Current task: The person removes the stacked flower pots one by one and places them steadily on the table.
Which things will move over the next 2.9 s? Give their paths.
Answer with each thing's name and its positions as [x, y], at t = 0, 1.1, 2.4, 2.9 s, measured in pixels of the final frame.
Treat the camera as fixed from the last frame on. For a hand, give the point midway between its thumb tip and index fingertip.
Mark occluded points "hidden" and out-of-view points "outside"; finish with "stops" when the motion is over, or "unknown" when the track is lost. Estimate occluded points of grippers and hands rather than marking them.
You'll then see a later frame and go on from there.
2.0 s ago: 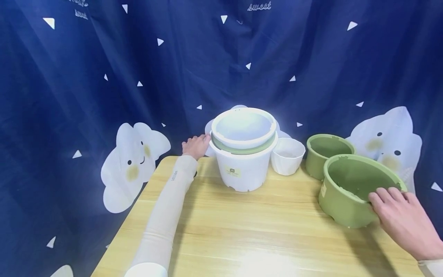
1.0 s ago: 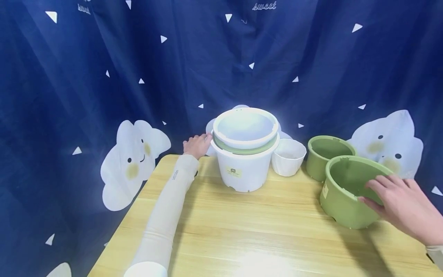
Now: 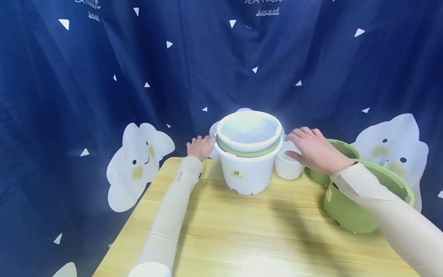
white plastic flower pot: [249, 135] [249, 134] [242, 133] [241, 126]
right hand: [286, 148] [260, 151] [255, 141] [254, 132]

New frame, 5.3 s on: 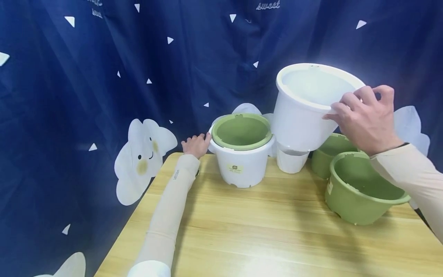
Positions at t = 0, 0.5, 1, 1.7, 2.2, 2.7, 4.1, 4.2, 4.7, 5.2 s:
white plastic flower pot: [311, 107] [315, 128] [314, 140] [308, 154] [301, 168] [297, 173] [301, 178] [300, 182] stops
right hand: [331, 108] [338, 125] [333, 139] [329, 155] [319, 173] [318, 188] [324, 190] [320, 188] [294, 150] [258, 147]

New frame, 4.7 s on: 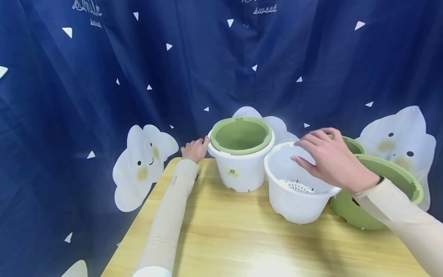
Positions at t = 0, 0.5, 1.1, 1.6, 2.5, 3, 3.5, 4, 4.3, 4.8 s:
green plastic flower pot: [242, 136] [242, 136] [240, 137] [241, 138] [239, 137] [238, 133] [240, 128] [242, 119] [244, 113] [249, 108]
right hand: [294, 153] [258, 151] [249, 159] [248, 160] [248, 155] [253, 134] [254, 128] [261, 118] [267, 110] [278, 107]

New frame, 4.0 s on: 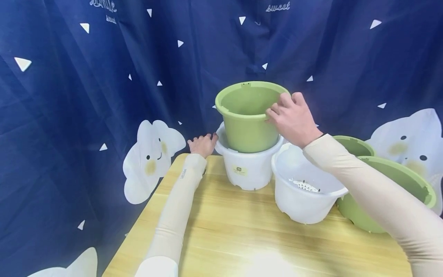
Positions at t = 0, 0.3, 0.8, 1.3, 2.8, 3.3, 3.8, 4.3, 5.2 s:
green plastic flower pot: [251, 117] [254, 110] [261, 106] [260, 124] [246, 173] [240, 198] stops
left hand: [212, 134] [212, 134] [212, 134] [212, 134] [216, 143] [212, 134] [212, 134] [212, 134] [197, 158]
right hand: [271, 116] [278, 108] [290, 105] [296, 122] [285, 182] [270, 206] [270, 215] [272, 206] [269, 209]

